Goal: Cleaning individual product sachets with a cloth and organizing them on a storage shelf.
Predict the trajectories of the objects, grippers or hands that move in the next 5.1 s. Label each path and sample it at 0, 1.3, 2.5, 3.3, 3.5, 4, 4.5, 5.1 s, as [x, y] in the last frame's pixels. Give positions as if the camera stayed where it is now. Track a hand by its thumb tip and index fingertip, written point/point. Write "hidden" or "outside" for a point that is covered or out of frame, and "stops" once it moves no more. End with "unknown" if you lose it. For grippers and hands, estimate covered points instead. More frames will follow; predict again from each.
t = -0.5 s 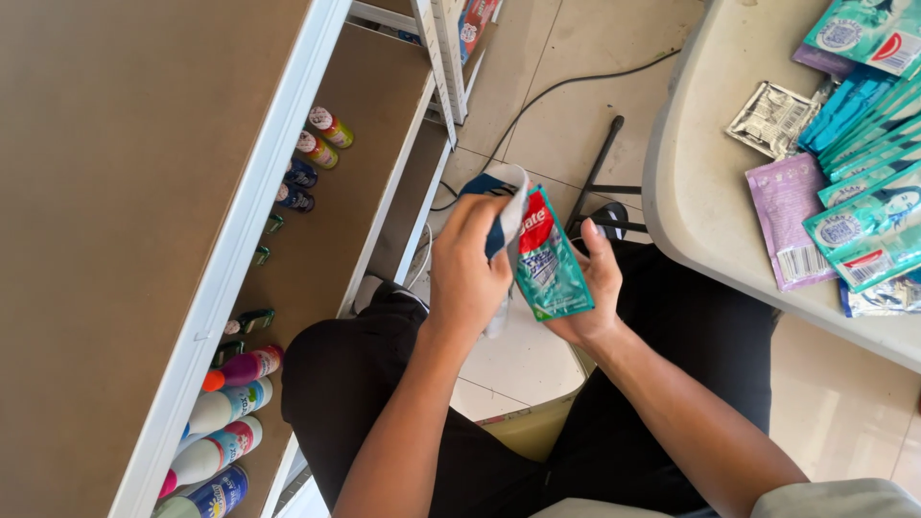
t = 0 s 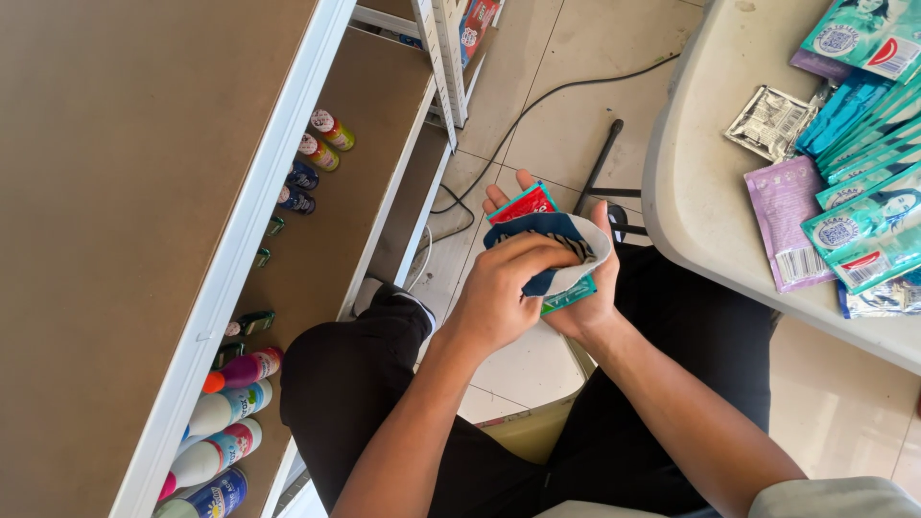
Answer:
green and red Colgate sachet: [543, 246] [552, 263] [544, 267] [541, 272] [542, 268] [549, 248] [541, 263] [544, 244]
blue and grey cloth: [547, 253] [536, 231] [516, 218] [499, 222] [511, 219] [462, 232] [493, 240] [500, 217]
left hand: [550, 260]/[578, 265] [537, 246]/[568, 238] [519, 231]/[544, 211] [509, 222]/[518, 200] [514, 234]/[526, 205] [468, 203]/[457, 188] [509, 203]/[491, 193] [507, 212]/[499, 187]
right hand: [611, 201]/[523, 173] [614, 215]/[523, 179] [589, 230]/[514, 229] [567, 242]/[512, 217] [567, 239]/[516, 228] [579, 218]/[528, 174] [559, 254]/[524, 248] [563, 234]/[528, 225]

